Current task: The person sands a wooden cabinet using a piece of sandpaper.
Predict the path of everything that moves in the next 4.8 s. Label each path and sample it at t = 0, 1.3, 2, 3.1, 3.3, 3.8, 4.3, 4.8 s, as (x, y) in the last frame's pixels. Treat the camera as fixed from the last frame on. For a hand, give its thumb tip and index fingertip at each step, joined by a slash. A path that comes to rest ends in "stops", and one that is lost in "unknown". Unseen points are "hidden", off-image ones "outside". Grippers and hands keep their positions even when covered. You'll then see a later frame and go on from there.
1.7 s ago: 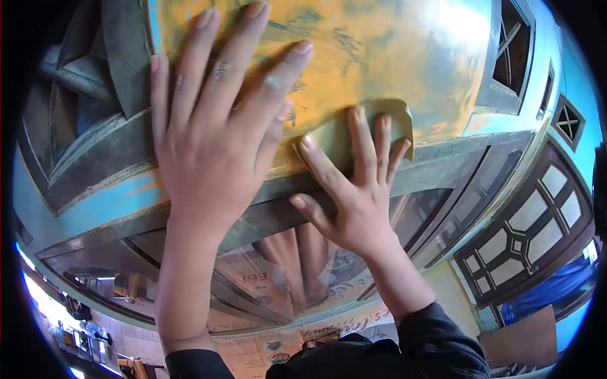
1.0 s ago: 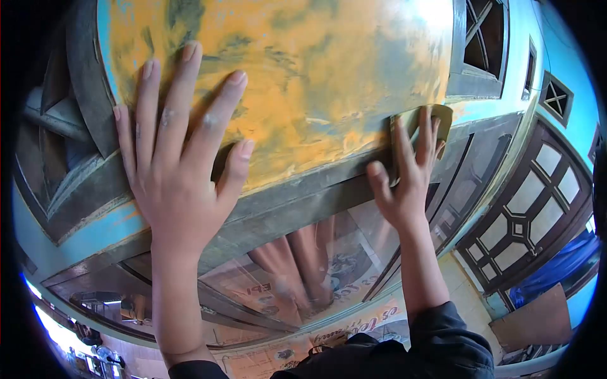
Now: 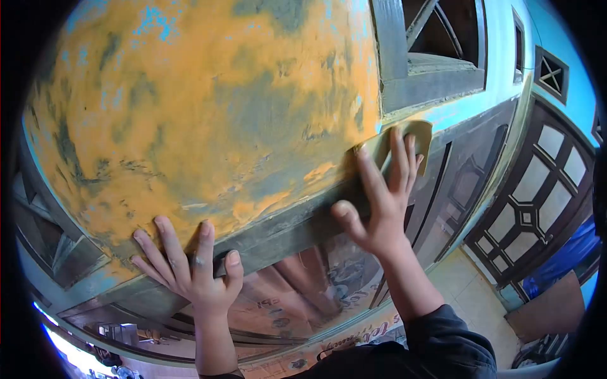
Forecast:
olive-green sandpaper sheet: (393, 157) (213, 208) (137, 217) (127, 223) (129, 203) (97, 200) (106, 206) (147, 250)
left hand: (230, 254)/(205, 219) (160, 279)/(129, 251) (142, 277)/(110, 251) (233, 349)/(220, 323) (204, 279)/(169, 211) (130, 242)/(116, 179) (164, 248)/(110, 176) (198, 260)/(131, 209)
right hand: (330, 204)/(346, 156) (208, 265)/(181, 223) (155, 282)/(120, 241) (177, 241)/(164, 241) (203, 233)/(181, 232) (202, 229)/(187, 173) (202, 203)/(188, 143) (252, 215)/(251, 166)

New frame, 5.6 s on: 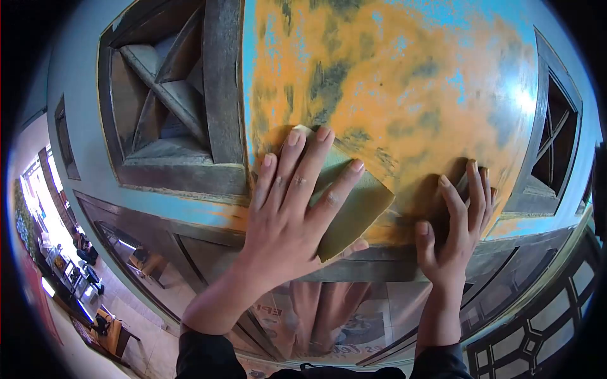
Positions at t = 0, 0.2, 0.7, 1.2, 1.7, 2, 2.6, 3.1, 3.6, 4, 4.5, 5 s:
olive-green sandpaper sheet: (337, 191) (332, 223) (336, 177) (355, 185) (356, 198) (339, 230) (300, 202) (305, 181) (315, 119) (296, 69) (306, 21) (302, 36)
left hand: (362, 241)/(356, 166) (369, 261)/(343, 184) (378, 242)/(346, 151) (397, 237)/(369, 139) (384, 241)/(363, 157) (371, 262)/(349, 189) (339, 250)/(310, 181) (355, 220)/(310, 132) (368, 170)/(316, 78) (360, 118)/(297, 35) (374, 65)/outside (373, 76)/outside
right hand: (422, 219)/(441, 181) (415, 225)/(433, 192) (415, 229)/(437, 196) unknown

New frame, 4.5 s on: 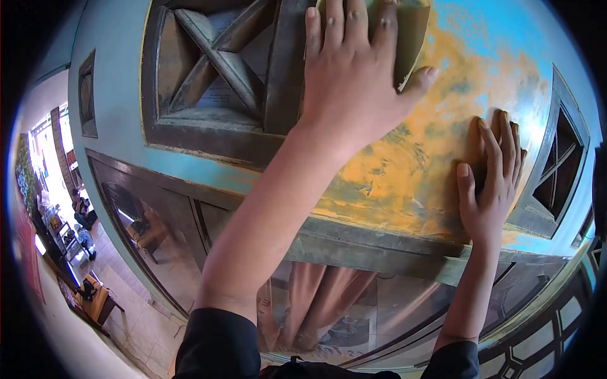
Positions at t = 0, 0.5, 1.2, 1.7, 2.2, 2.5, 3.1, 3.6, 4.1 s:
olive-green sandpaper sheet: (377, 28) (374, 40) (363, 85) (382, 34) (331, 230) (333, 231) (308, 188) (280, 205) (244, 180)
left hand: (424, 76)/(378, 0) (423, 85)/(379, 7) (406, 141)/(376, 57) (404, 50)/outside (349, 258)/(342, 210) (355, 255)/(341, 206) (347, 224)/(327, 165) (309, 230)/(271, 173) (283, 208)/(249, 157)

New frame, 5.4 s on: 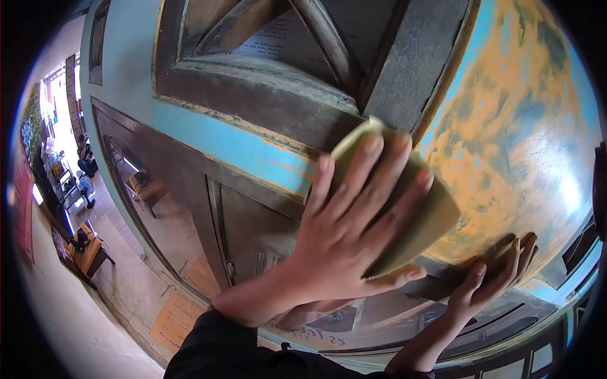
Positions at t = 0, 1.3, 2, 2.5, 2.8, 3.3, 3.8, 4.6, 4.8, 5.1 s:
olive-green sandpaper sheet: (391, 201) (362, 254) (334, 238) (345, 243) (301, 226) (311, 226) (425, 257) (496, 282) (510, 269) (517, 261)
left hand: (428, 271)/(416, 173) (350, 259)/(386, 252) (333, 248)/(370, 242) (341, 249)/(380, 247) (305, 223)/(339, 233) (308, 233)/(340, 226) (418, 262)/(448, 252) (484, 309)/(510, 277) (494, 316)/(517, 261) (509, 313)/(528, 254)
right hand: (487, 262)/(520, 237) (474, 271)/(507, 247) (459, 250)/(500, 204) (450, 234)/(494, 185) (450, 235)/(494, 187) (480, 251)/(511, 211) (533, 251)/(548, 224) (543, 307)/(557, 265) (539, 337)/(566, 296) (529, 353)/(559, 289)

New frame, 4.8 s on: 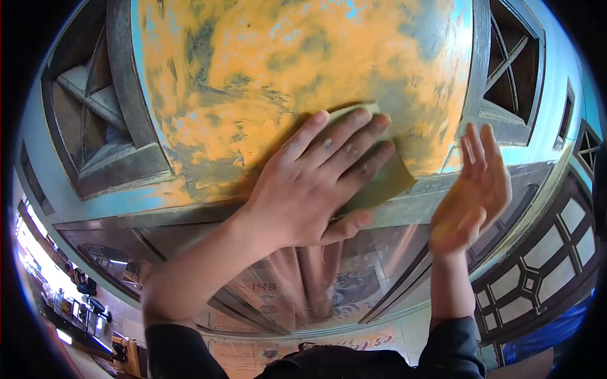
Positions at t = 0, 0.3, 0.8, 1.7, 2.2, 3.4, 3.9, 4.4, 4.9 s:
olive-green sandpaper sheet: (365, 159) (346, 147) (368, 155) (379, 169) (421, 169) (396, 179) (418, 179) (419, 169) (339, 183)
left hand: (379, 223)/(380, 145) (388, 212)/(373, 129) (321, 293)/(345, 184) (267, 226)/(245, 187) (256, 227)/(234, 191) (255, 233)/(236, 194) (257, 234)/(240, 199) (257, 235)/(241, 200) (257, 241)/(233, 205)
right hand: (483, 223)/(504, 142) (437, 266)/(452, 140) (349, 190)/(367, 119) (315, 206)/(349, 146) (346, 191)/(389, 140) (345, 215)/(370, 171) (365, 202)/(397, 163) (344, 199)/(373, 152) (307, 211)/(328, 165)

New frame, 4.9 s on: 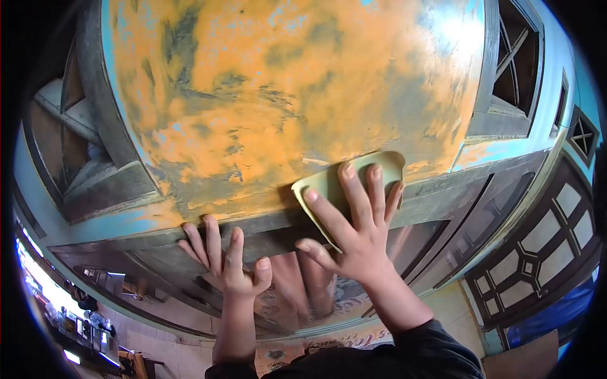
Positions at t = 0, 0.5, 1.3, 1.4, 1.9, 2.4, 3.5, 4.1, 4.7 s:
olive-green sandpaper sheet: (349, 191) (437, 134) (348, 98) (438, 33) (382, 110) (361, 38) (409, 3) (358, 152) (479, 31)
left hand: (262, 259)/(232, 223) (261, 236)/(236, 182) (225, 113)/(221, 36) (224, 113)/(219, 37) (254, 158)/(232, 78) outside outside (214, 10)/outside (219, 31)/outside
right hand: (316, 224)/(336, 173) (360, 184)/(385, 116) (334, 168)/(308, 103) (366, 98)/(364, 21) (357, 159)/(347, 96) (317, 110)/(306, 13) (339, 81)/outside (341, 195)/(317, 138) (416, 53)/outside

